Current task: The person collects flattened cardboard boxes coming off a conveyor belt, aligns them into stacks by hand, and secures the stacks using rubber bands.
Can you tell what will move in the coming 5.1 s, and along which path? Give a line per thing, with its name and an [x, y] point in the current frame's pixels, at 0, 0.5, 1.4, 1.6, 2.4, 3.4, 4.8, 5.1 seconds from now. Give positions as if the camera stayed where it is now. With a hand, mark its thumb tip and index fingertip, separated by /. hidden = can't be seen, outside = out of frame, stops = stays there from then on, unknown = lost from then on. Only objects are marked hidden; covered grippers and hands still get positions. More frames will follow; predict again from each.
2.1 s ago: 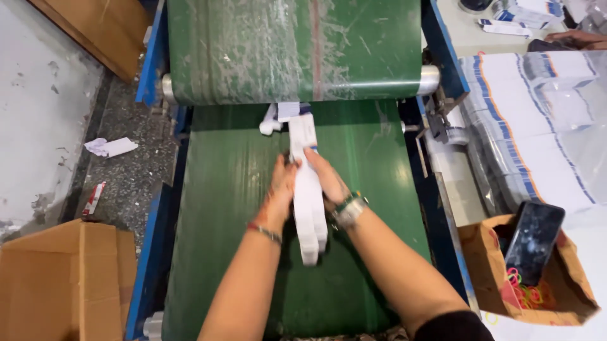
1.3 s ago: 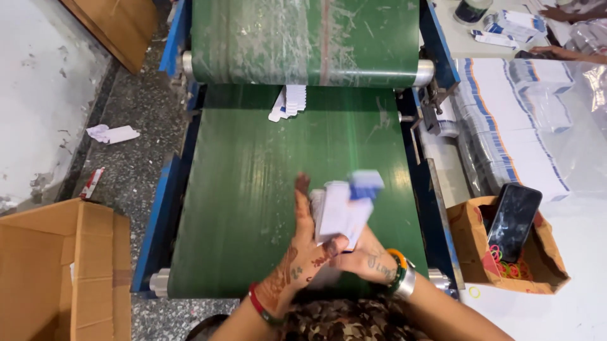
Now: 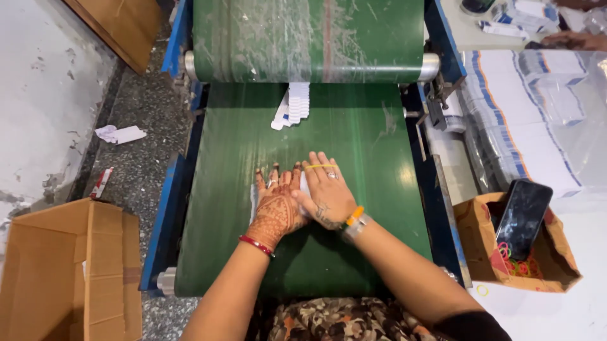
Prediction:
stack of flattened white cartons: [292, 189] [330, 226] [303, 198] [301, 193] [332, 234] outside stops
stack of flattened white cartons: [298, 101] [298, 101] [298, 101] [298, 101] [298, 101] [298, 101] [295, 116] [306, 133]
single flattened white and blue carton: [281, 115] [281, 115] [281, 115] [281, 115] [281, 115] [272, 146] [328, 190] [314, 163]
yellow rubber band: [322, 166] [327, 186] [339, 236] [308, 196] hidden hidden hidden hidden
left hand: [310, 214]/[298, 165] [334, 239]/[332, 210] [309, 186]/[312, 178] [306, 178]/[306, 172] [260, 153]/[250, 132] [269, 154]/[264, 152] [269, 140]/[276, 151] [292, 146]/[299, 150]
right hand: [294, 192]/[307, 161] [374, 194]/[337, 205] [339, 294]/[328, 259] [343, 288]/[336, 252] [348, 252]/[335, 208] [544, 278]/[557, 263] [331, 199]/[341, 173] [314, 167]/[321, 147]

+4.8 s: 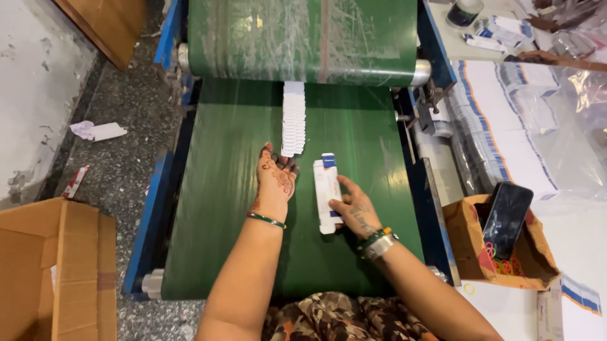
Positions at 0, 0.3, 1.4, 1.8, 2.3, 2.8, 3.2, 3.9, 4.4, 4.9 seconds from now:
stack of flattened white cartons: [294, 119] [304, 133] [302, 112] [301, 117] [301, 117] [301, 118] [302, 124] [301, 127] [300, 138] [298, 125]
single flattened white and blue carton: [327, 193] [311, 158] hidden hidden hidden hidden hidden hidden hidden hidden
left hand: [268, 142]/[274, 154] [291, 149]/[297, 153] [303, 135]/[288, 117] [302, 139]/[289, 123] [300, 140]/[288, 125] [296, 143]/[288, 127] [296, 145]/[288, 130] [297, 150]/[288, 134] [288, 153]/[290, 140] [293, 139]/[285, 123]
right hand: [331, 202]/[340, 176] [313, 170]/[320, 151] [305, 137]/[313, 125] [304, 140]/[312, 126] [303, 143]/[311, 128] [301, 146]/[310, 131] [302, 149]/[311, 134] [303, 153]/[312, 137] [311, 152]/[311, 143] [302, 137]/[309, 126]

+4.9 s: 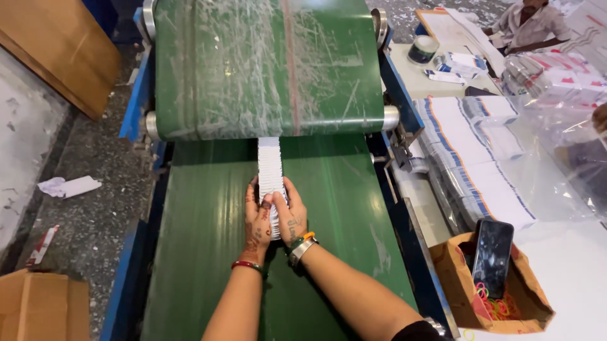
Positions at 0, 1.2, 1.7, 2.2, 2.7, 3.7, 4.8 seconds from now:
stack of flattened white cartons: [271, 184] [270, 187] [274, 187] [275, 181] [275, 182] [274, 187] [291, 201]
left hand: [269, 196]/[260, 178] [267, 203]/[258, 184] [270, 204]/[261, 186] [278, 190]/[263, 172] [276, 194]/[262, 176] [276, 197]/[264, 180] [281, 173]/[280, 170]
right hand: [277, 193]/[284, 178] [277, 202]/[282, 186] [281, 204]/[285, 187] [283, 191]/[287, 177] [281, 194]/[286, 180] [283, 198]/[284, 184] [290, 162]/[275, 174]

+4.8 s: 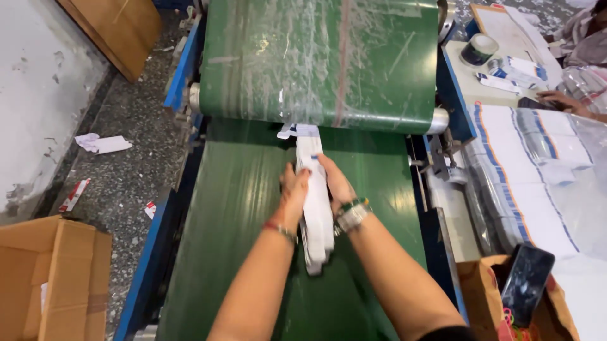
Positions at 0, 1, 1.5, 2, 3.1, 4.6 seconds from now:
stack of flattened white cartons: [314, 201] [341, 253] [308, 236] [304, 246] [279, 293] [307, 291]
thin rubber band: hidden hidden hidden hidden [519, 319] [346, 331]
left hand: [307, 169]/[305, 166] [355, 298]/[315, 225] [316, 259]/[299, 202] [307, 267]/[295, 210] [265, 321]/[278, 289] [316, 278]/[314, 251]
right hand: [321, 161]/[303, 171] [323, 277]/[327, 242] [367, 215]/[374, 189] [314, 254]/[313, 218] [524, 317]/[530, 324] outside

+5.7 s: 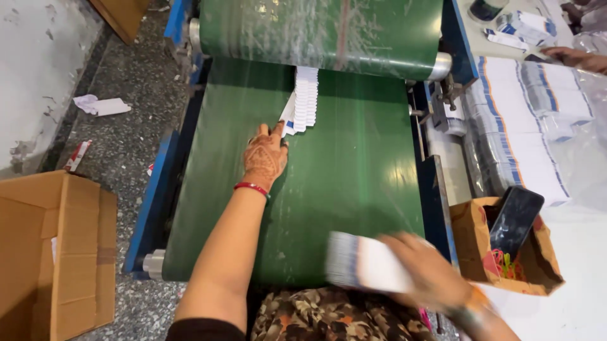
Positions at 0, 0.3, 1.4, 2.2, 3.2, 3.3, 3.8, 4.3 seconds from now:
stack of flattened white cartons: [370, 263] [410, 269] outside stops
stack of flattened white cartons: [303, 100] [308, 103] [308, 111] [302, 113] [306, 119] [306, 119] [310, 118] [308, 110]
left hand: [283, 146]/[278, 125] [296, 144]/[289, 124] [317, 146]/[288, 138] [306, 148]/[281, 136] [323, 184]/[320, 173] [312, 176]/[296, 159] [302, 131]/[304, 133] [305, 129]/[292, 113]
right hand: [395, 290]/[381, 237] [470, 292]/[484, 258] [492, 268]/[489, 264] [504, 240]/[494, 224] [346, 174]/[331, 162] [342, 162]/[332, 152] [315, 135]/[304, 131] [311, 130]/[317, 118]

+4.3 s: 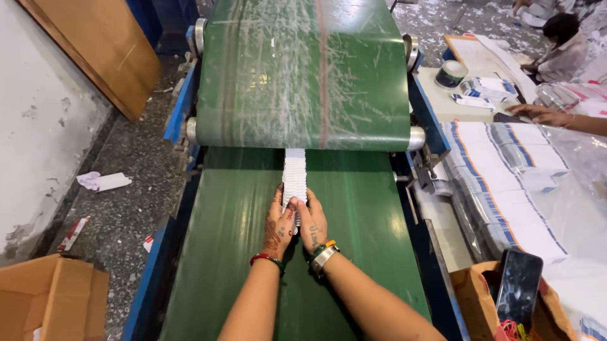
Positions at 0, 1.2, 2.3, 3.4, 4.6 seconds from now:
stack of flattened white cartons: [295, 185] [295, 193] [295, 195] [295, 201] [297, 183]
left hand: [295, 200]/[282, 184] [294, 210]/[285, 193] [294, 216]/[284, 199] [297, 231]/[284, 214] [297, 205]/[284, 190]
right hand: [301, 201]/[306, 188] [299, 213]/[303, 198] [301, 220]/[306, 202] [303, 235]/[308, 215] [304, 201]/[308, 191]

